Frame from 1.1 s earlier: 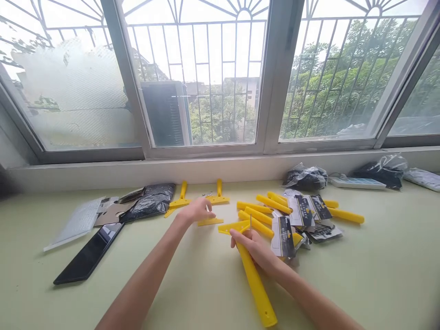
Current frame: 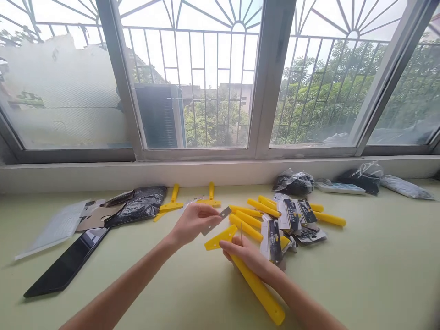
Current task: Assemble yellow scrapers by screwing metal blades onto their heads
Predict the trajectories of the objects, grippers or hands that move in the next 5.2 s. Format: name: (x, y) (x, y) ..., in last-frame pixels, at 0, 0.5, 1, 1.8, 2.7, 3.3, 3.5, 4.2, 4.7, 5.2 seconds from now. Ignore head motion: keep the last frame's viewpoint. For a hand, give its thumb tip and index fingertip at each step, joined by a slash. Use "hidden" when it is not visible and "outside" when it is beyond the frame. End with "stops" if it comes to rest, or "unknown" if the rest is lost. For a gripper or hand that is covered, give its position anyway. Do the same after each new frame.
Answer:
long yellow scraper handle: (247, 273) (248, 293) (247, 296) (226, 281) (231, 292) (234, 298) (234, 296) (253, 301) (239, 282) (238, 282)
small screwdriver: (242, 235) hidden hidden (237, 317) outside outside outside (237, 252) (234, 221) (203, 229)
metal scraper blade: (217, 221) (210, 250) (212, 252) (223, 293) (230, 305) (231, 311) (229, 307) (210, 271) (202, 268) (204, 269)
left hand: (222, 217)/(220, 219) (213, 248)/(212, 252) (213, 253)/(211, 258) (210, 275)/(201, 295) (213, 289)/(202, 310) (215, 292)/(203, 313) (215, 289)/(204, 311) (218, 268)/(215, 274) (213, 266)/(209, 262) (213, 266)/(210, 263)
right hand: (220, 242)/(231, 258) (210, 265)/(225, 279) (210, 267)/(228, 277) (226, 270)/(226, 277) (231, 284)/(232, 289) (226, 282)/(232, 288) (225, 282)/(230, 287) (213, 280)/(221, 303) (219, 230)/(224, 235) (201, 233)/(201, 226)

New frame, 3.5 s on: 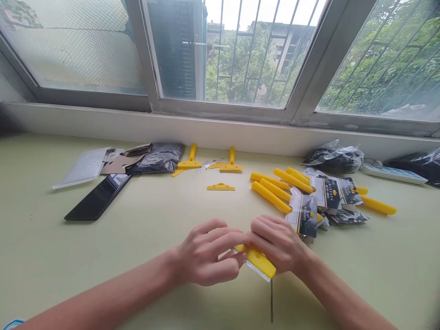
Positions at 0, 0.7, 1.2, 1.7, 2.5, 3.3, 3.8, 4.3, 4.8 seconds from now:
long yellow scraper handle: (261, 261) (283, 270) (265, 248) (262, 247) (269, 254) (269, 255) (277, 257) stops
small screwdriver: (272, 297) (264, 220) (261, 188) (221, 191) (242, 213) (263, 210) (254, 230) (256, 231) (253, 234)
metal scraper blade: (257, 271) (233, 232) (224, 228) (224, 228) hidden (236, 215) (240, 213) (240, 214) (237, 217)
yellow clamp plate: (221, 187) (221, 187) (221, 187) (215, 188) (230, 229) (226, 233) (233, 226) (235, 227) (236, 228)
left hand: (241, 252)/(228, 269) (244, 232)/(238, 236) (236, 228)/(230, 223) (235, 228)/(230, 224) (232, 206)/(241, 235) (238, 221)/(238, 231) (229, 228)/(248, 227) (230, 233)/(249, 225) (236, 229)/(246, 227)
right hand: (250, 246)/(253, 250) (235, 241)/(241, 261) (242, 195)/(246, 200) (218, 194)/(219, 188) (237, 218)/(238, 224) (249, 214)/(258, 221) (246, 237)/(250, 239) (247, 236)/(258, 246) (246, 239)/(254, 246)

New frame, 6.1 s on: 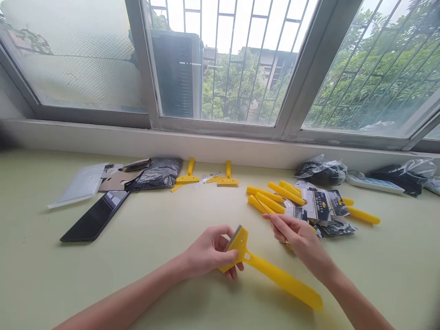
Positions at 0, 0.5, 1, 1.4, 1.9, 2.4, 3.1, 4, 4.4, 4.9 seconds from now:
long yellow scraper handle: (272, 272) (269, 275) (261, 263) (261, 262) (271, 264) (271, 266) (271, 266) (261, 247) (252, 240) (254, 242)
small screwdriver: (274, 218) (238, 186) (234, 184) (234, 184) (267, 210) (284, 272) (285, 271) (237, 188) (227, 188) (246, 196)
metal scraper blade: (234, 236) (231, 241) (227, 237) (228, 237) (237, 265) (250, 304) (253, 302) (230, 236) (225, 222) (223, 223)
yellow clamp plate: (236, 247) (237, 247) (233, 242) (233, 241) (250, 271) (254, 293) (258, 293) (236, 237) (227, 233) (225, 234)
left hand: (246, 252)/(237, 249) (244, 258)/(233, 251) (239, 254)/(228, 246) (237, 253)/(228, 245) (236, 283)/(236, 274) (245, 284)/(246, 283) (248, 284)/(256, 281) (239, 249)/(240, 248) (236, 235)/(236, 234) (235, 235)/(236, 233)
right hand: (272, 216)/(265, 225) (231, 185)/(232, 184) (229, 182)/(230, 179) (228, 182)/(229, 179) (276, 211)/(272, 211) (288, 264)/(291, 279) (289, 260)/(294, 277) (229, 186)/(230, 190) (220, 188)/(221, 187) (245, 197)/(242, 198)

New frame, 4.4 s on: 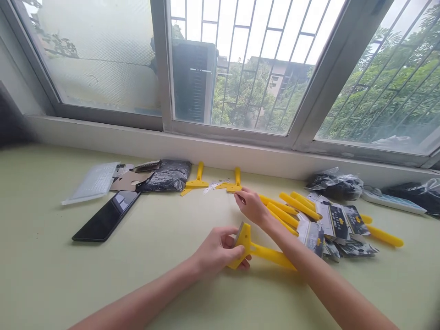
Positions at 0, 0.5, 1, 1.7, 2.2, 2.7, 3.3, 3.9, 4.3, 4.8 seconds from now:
small screwdriver: (239, 195) (261, 207) (237, 195) (275, 238) (272, 245) (272, 246) (271, 245) (277, 248) (275, 252) (265, 229)
right hand: (231, 195)/(231, 194) (261, 208)/(256, 208) (230, 196)/(232, 198) (282, 246)/(276, 241) (278, 252)/(272, 249) (280, 255)/(272, 250) (278, 250)/(271, 246) (283, 256)/(276, 251) (278, 258)/(272, 256) (259, 217)/(260, 226)

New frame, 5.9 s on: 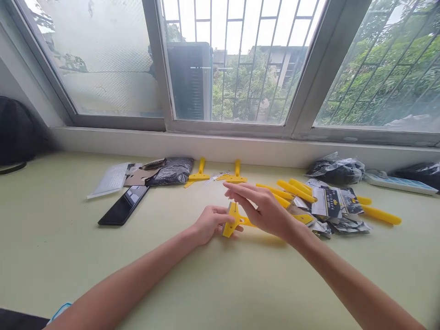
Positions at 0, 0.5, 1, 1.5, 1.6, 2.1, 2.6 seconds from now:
small screwdriver: (236, 202) (238, 200) (241, 199) (238, 197) (239, 197) (238, 201) (244, 206)
right hand: (237, 197)/(222, 187) (239, 186)/(230, 180) (237, 187)/(244, 188) (231, 196)/(238, 190) (233, 193)/(231, 185) (237, 189)/(231, 183) (229, 195)/(237, 202)

